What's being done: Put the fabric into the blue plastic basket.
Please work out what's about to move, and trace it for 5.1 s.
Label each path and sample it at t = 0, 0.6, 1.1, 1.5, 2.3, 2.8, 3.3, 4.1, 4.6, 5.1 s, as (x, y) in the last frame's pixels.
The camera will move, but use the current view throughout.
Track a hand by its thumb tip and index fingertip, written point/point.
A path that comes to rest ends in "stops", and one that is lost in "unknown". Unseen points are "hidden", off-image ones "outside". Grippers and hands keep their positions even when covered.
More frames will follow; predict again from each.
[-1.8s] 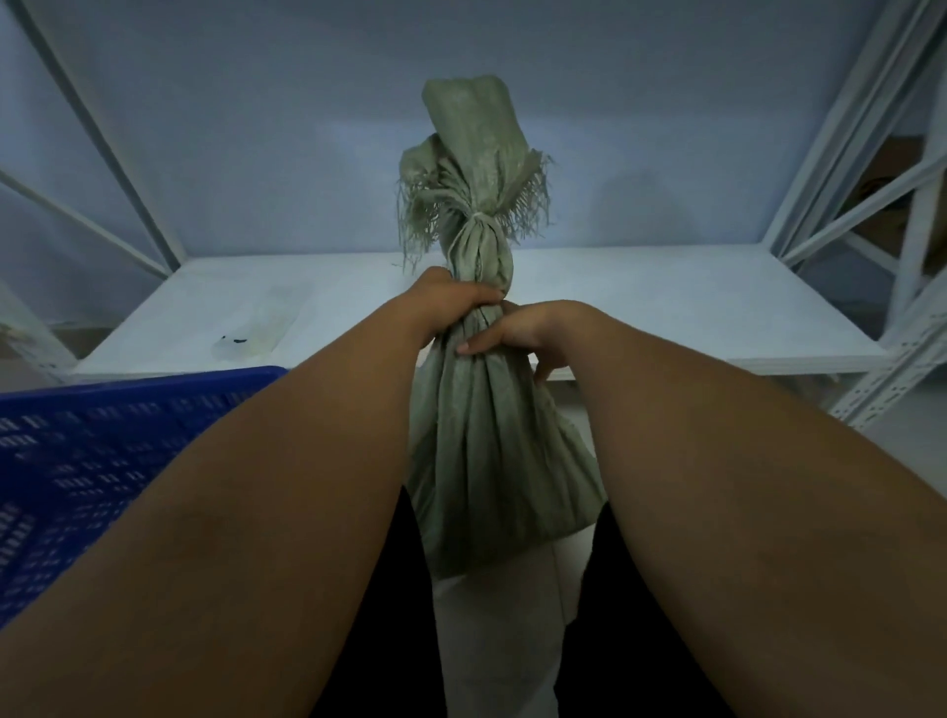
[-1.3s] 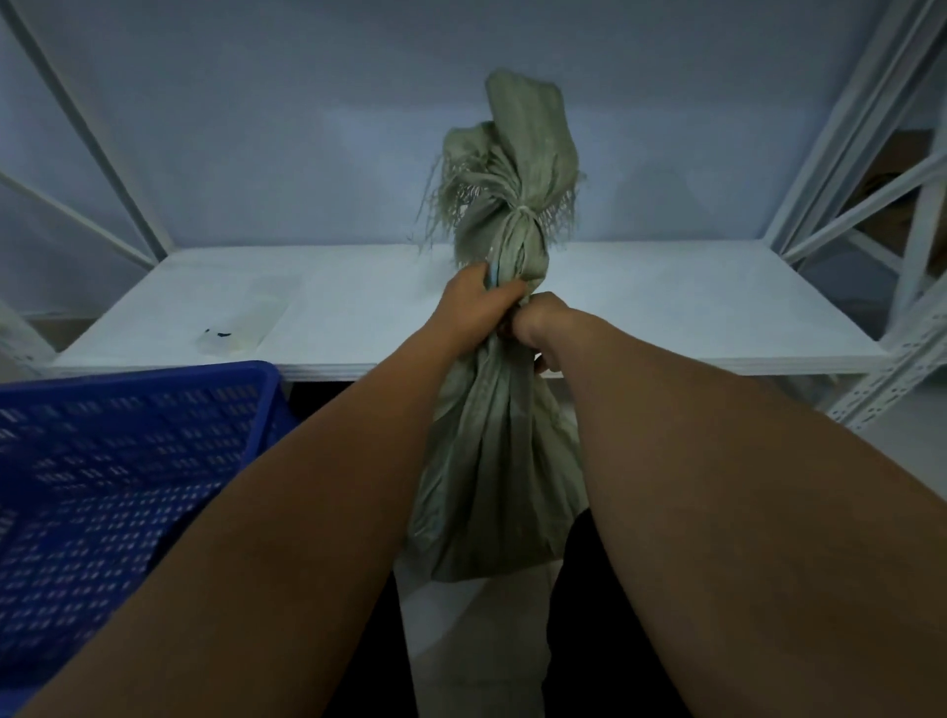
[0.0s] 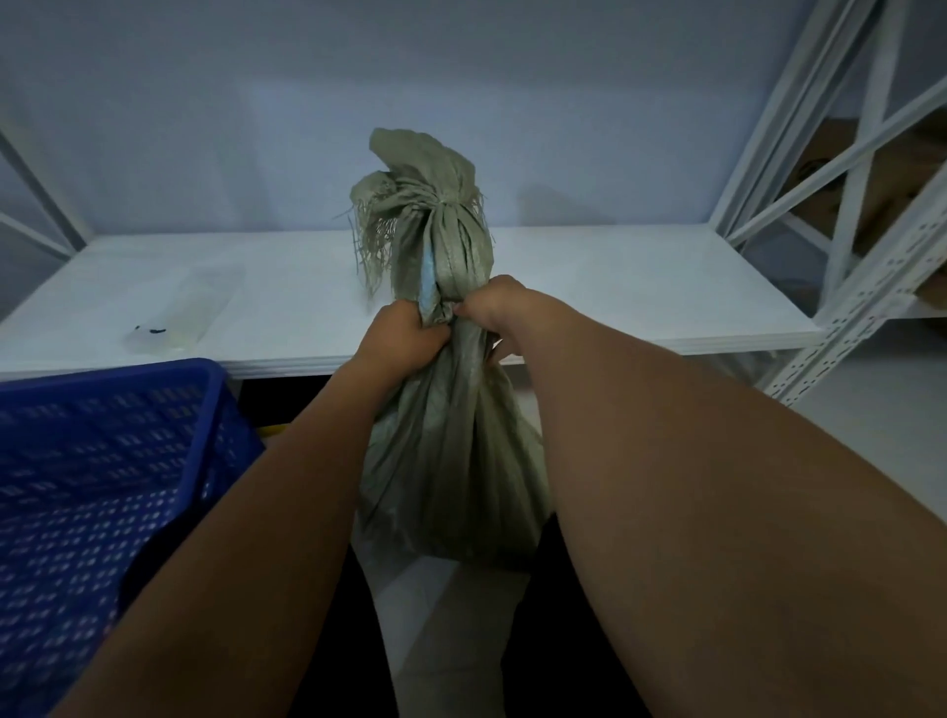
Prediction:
green woven fabric sack: (451, 392) (428, 403) (367, 425) (378, 432) (356, 435) (362, 410) (343, 377) (225, 339) (254, 327) (230, 305)
left hand: (442, 324)/(439, 335) (413, 327)/(417, 314) (375, 363)/(382, 362) (369, 363)/(365, 371) (324, 320)/(323, 334) (322, 286)/(328, 298) (303, 241)/(316, 244) (152, 161)/(148, 173) (185, 128)/(189, 131) (161, 82)/(179, 94)
right hand: (453, 307)/(464, 315) (424, 330)/(426, 318) (388, 354)/(394, 354) (384, 388)/(415, 372) (350, 381)/(393, 356) (383, 319)/(396, 313) (372, 248)/(368, 259) (206, 140)/(207, 149) (242, 111)/(234, 102) (218, 77)/(213, 60)

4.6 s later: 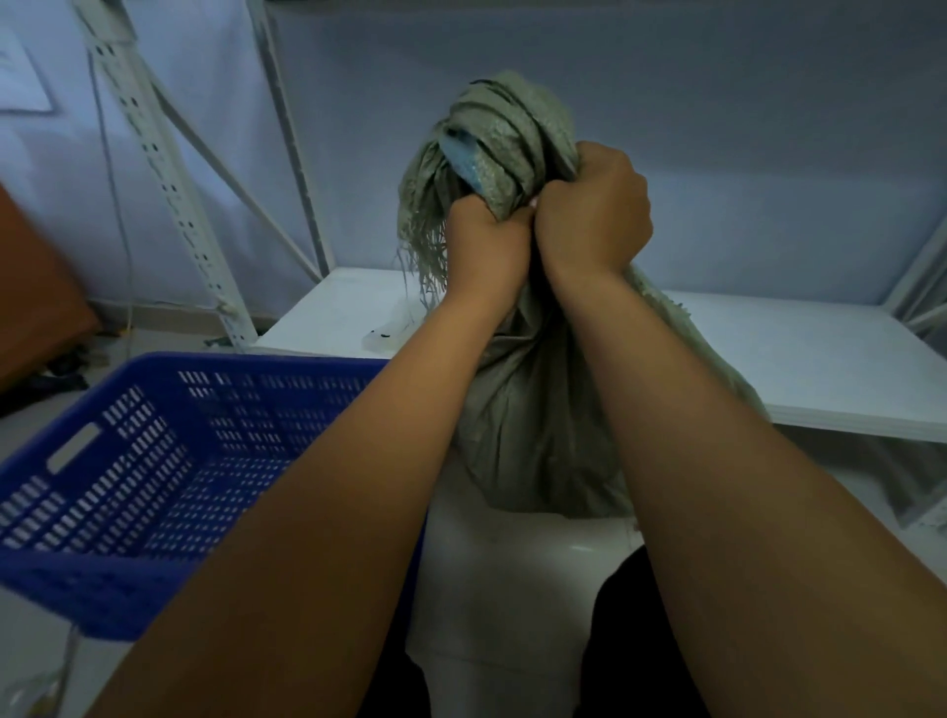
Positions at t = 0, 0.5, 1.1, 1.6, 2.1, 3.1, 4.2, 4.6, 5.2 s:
green woven fabric sack: (536, 326) (530, 310) (438, 270) (240, 284) (214, 339) (268, 481) (269, 461) (284, 465) (292, 469)
left hand: (530, 208)/(541, 211) (539, 187)/(544, 192) (404, 125)/(407, 110) (195, 134)/(174, 101) (162, 211)/(166, 195) (250, 429)/(218, 404) (236, 428)/(241, 409) (237, 426)/(254, 431) (278, 418)/(281, 402)
right hand: (567, 200)/(568, 196) (569, 185)/(564, 175) (431, 104)/(404, 80) (204, 126)/(169, 73) (164, 201)/(148, 179) (242, 414)/(259, 426) (244, 390)/(241, 406) (295, 348)/(289, 365) (295, 382)/(291, 400)

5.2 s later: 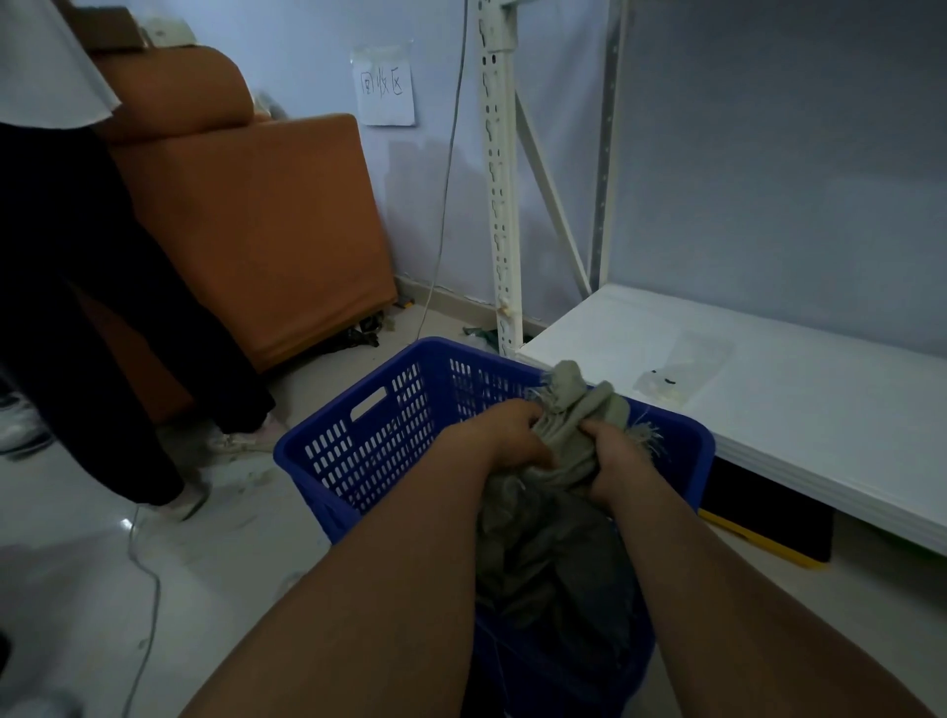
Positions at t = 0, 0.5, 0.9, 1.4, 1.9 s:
green woven fabric sack: (550, 518) (539, 529) (524, 539) (510, 550) (503, 549)
left hand: (555, 460)/(557, 439) (514, 457)/(518, 459) (512, 467)/(482, 459) (471, 458)/(460, 431) (473, 495)/(452, 472)
right hand: (574, 419)/(560, 435) (557, 436)/(556, 447) (556, 437)/(552, 442) (514, 491)/(521, 483) (505, 520)/(515, 514)

